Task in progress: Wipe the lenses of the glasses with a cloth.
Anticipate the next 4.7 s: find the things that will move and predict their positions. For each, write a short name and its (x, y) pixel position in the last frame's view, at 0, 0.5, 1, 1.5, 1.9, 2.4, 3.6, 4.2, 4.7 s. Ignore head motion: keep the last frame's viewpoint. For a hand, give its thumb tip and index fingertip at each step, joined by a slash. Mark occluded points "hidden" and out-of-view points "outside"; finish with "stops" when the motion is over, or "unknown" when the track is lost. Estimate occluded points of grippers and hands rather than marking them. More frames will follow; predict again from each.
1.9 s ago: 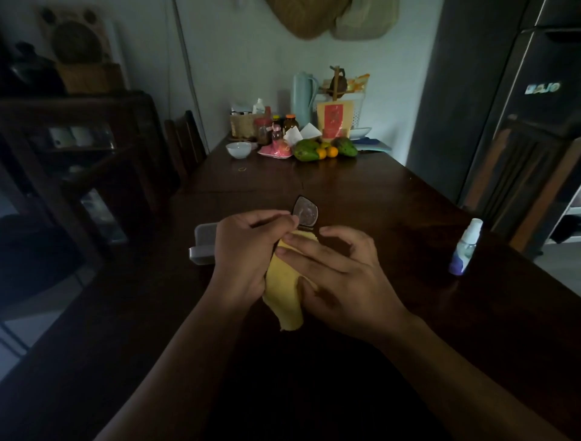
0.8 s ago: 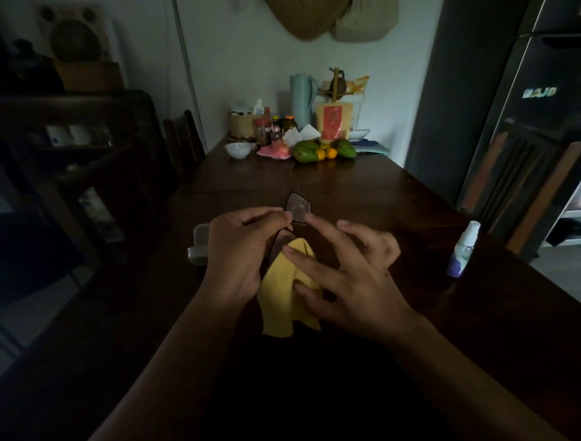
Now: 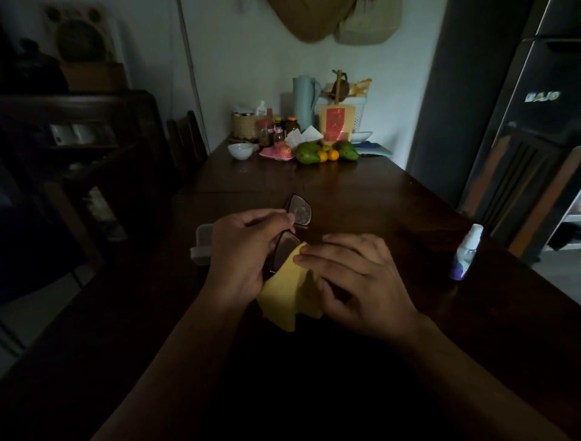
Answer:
dark-framed glasses: (293, 228) (294, 229) (299, 230) (302, 232) (306, 231) (307, 234) (302, 238) (310, 262) (310, 265)
yellow cleaning cloth: (289, 288) (279, 289) (288, 288) (290, 290) (289, 290) (289, 291) (313, 291) (336, 276) (344, 270)
left hand: (294, 216)/(292, 215) (294, 218)/(292, 215) (299, 220)/(297, 216) (305, 222)/(302, 215) (306, 224)/(304, 220) (309, 226)/(307, 222) (305, 225)/(302, 221) (317, 247)/(318, 239) (316, 262)/(322, 242)
right hand: (316, 273)/(300, 251) (311, 281)/(283, 263) (317, 273)/(298, 249) (306, 283)/(297, 252) (299, 287)/(290, 254) (304, 282)/(289, 254) (323, 267)/(303, 262) (336, 246)/(327, 232) (340, 243)/(332, 233)

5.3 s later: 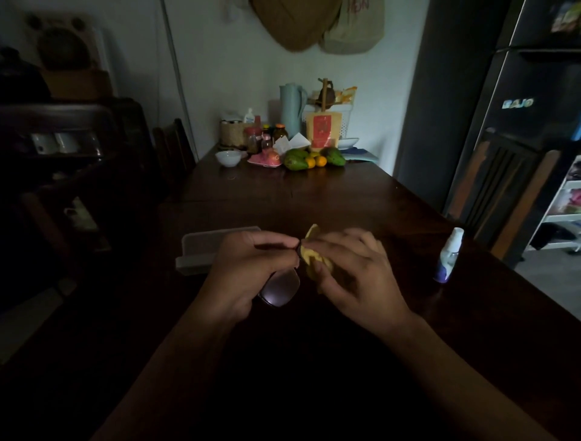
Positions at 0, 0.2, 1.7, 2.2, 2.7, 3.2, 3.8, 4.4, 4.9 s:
dark-framed glasses: (290, 271) (291, 266) (286, 259) (285, 258) (293, 266) (291, 265) (285, 257) stops
yellow cleaning cloth: (315, 257) (316, 275) (304, 270) (305, 276) (315, 264) (310, 264) (306, 282) (307, 272) (306, 273)
left hand: (299, 260)/(303, 239) (298, 259)/(301, 239) (291, 251)/(293, 231) (288, 247)/(291, 228) (301, 255)/(303, 235) (298, 255)/(301, 232) (286, 247)/(294, 233) (291, 252)/(300, 237) (287, 251)/(293, 235)
right hand: (317, 263)/(306, 240) (323, 258)/(313, 242) (325, 267)/(308, 242) (327, 270)/(305, 247) (330, 263)/(316, 226) (325, 268)/(311, 227) (331, 267)/(307, 240) (323, 269)/(302, 238) (320, 270)/(302, 241)

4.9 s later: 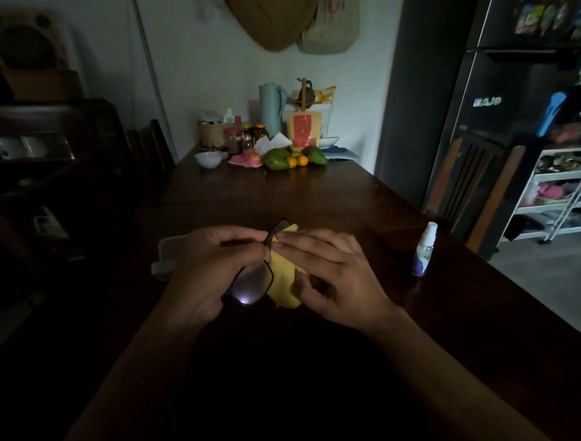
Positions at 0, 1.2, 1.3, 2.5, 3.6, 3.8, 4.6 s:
dark-framed glasses: (264, 261) (265, 263) (264, 261) (269, 263) (263, 269) (266, 271) (267, 273)
yellow cleaning cloth: (284, 273) (285, 282) (287, 284) (291, 273) (286, 271) (291, 269) (292, 270)
left hand: (265, 252)/(269, 235) (267, 253)/(273, 236) (264, 250)/(268, 234) (271, 253)/(277, 235) (273, 252)/(274, 232) (275, 254)/(279, 233) (277, 260)/(280, 237)
right hand: (298, 269)/(279, 241) (303, 268)/(281, 245) (310, 265)/(287, 246) (313, 263)/(293, 233) (300, 266)/(280, 239) (307, 262)/(288, 234) (308, 263)/(287, 236)

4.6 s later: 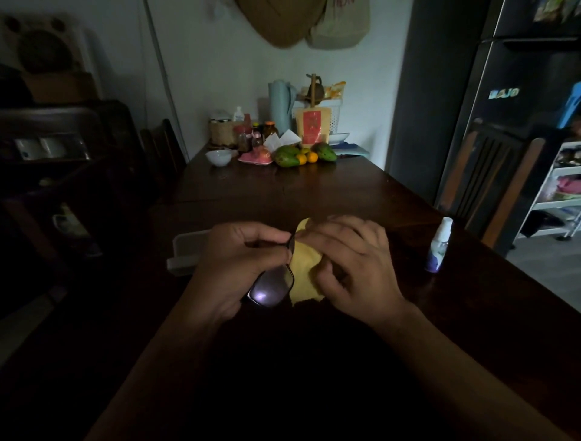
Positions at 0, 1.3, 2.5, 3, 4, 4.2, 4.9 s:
dark-framed glasses: (281, 267) (278, 258) (280, 262) (279, 267) (303, 298) (306, 304) (304, 286)
yellow cleaning cloth: (306, 265) (304, 269) (308, 265) (305, 255) (349, 257) (350, 256) (376, 226)
left hand: (291, 254)/(294, 232) (281, 247)/(283, 229) (284, 250)/(288, 230) (290, 252)/(291, 231) (289, 305)/(304, 295) (297, 299)/(308, 290) (325, 266)/(326, 238)
right hand: (322, 258)/(300, 231) (327, 263)/(299, 241) (331, 257)/(308, 226) (314, 255)/(301, 239) (356, 240)/(339, 227) (357, 239)/(341, 225) (391, 211)/(383, 192)

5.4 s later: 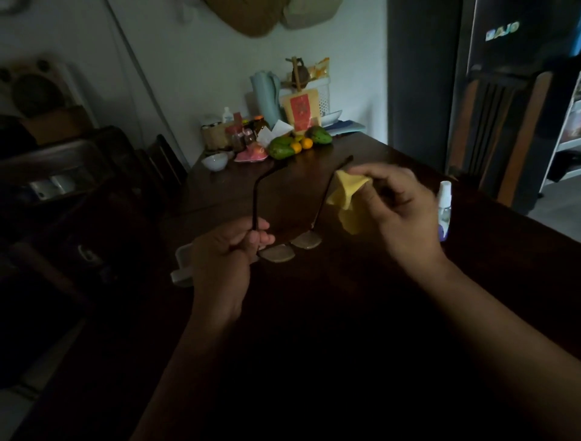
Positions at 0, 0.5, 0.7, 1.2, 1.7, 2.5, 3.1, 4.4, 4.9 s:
yellow cleaning cloth: (350, 198) (312, 257) (297, 252) (285, 254) stops
right hand: (361, 183)/(353, 167) (305, 242)/(294, 232) (296, 261)/(283, 241) (289, 266)/(268, 239) (297, 265)/(272, 237) (300, 263)/(275, 235) (302, 265)/(275, 237) (299, 258)/(275, 236) (289, 258)/(279, 230)

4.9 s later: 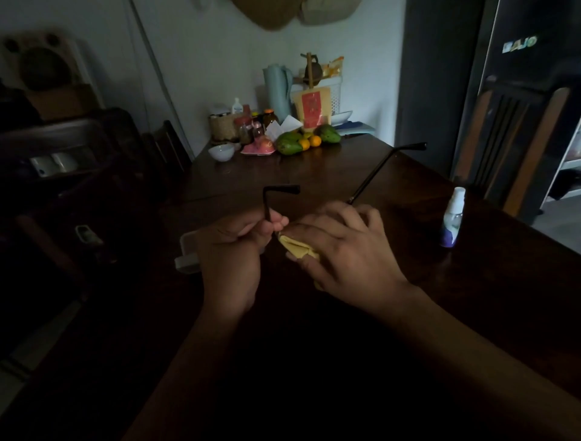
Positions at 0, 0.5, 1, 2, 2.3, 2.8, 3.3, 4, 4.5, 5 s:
dark-framed glasses: (307, 225) (305, 226) (305, 226) (305, 236) (304, 235) (299, 234) (299, 224) (303, 221) (304, 218) (303, 228)
yellow cleaning cloth: (299, 248) (309, 248) (312, 249) (303, 253) (294, 269) (305, 270) (297, 262) (306, 257) (297, 256) (296, 258)
left hand: (270, 221)/(280, 214) (269, 218)/(279, 212) (268, 218)/(277, 210) (263, 218)/(273, 209) (262, 219)/(273, 208) (257, 219)/(270, 208) (260, 220)/(273, 210) (271, 222)/(284, 209) (270, 221)/(281, 212) (265, 219)/(277, 206)
right hand: (299, 252)/(291, 223) (299, 249)/(300, 219) (311, 249)/(294, 226) (319, 251)/(291, 239) (299, 259)/(285, 241) (311, 251)/(292, 241) (303, 250)/(297, 227) (309, 243)/(301, 223) (301, 247)/(291, 224) (319, 252)/(288, 238)

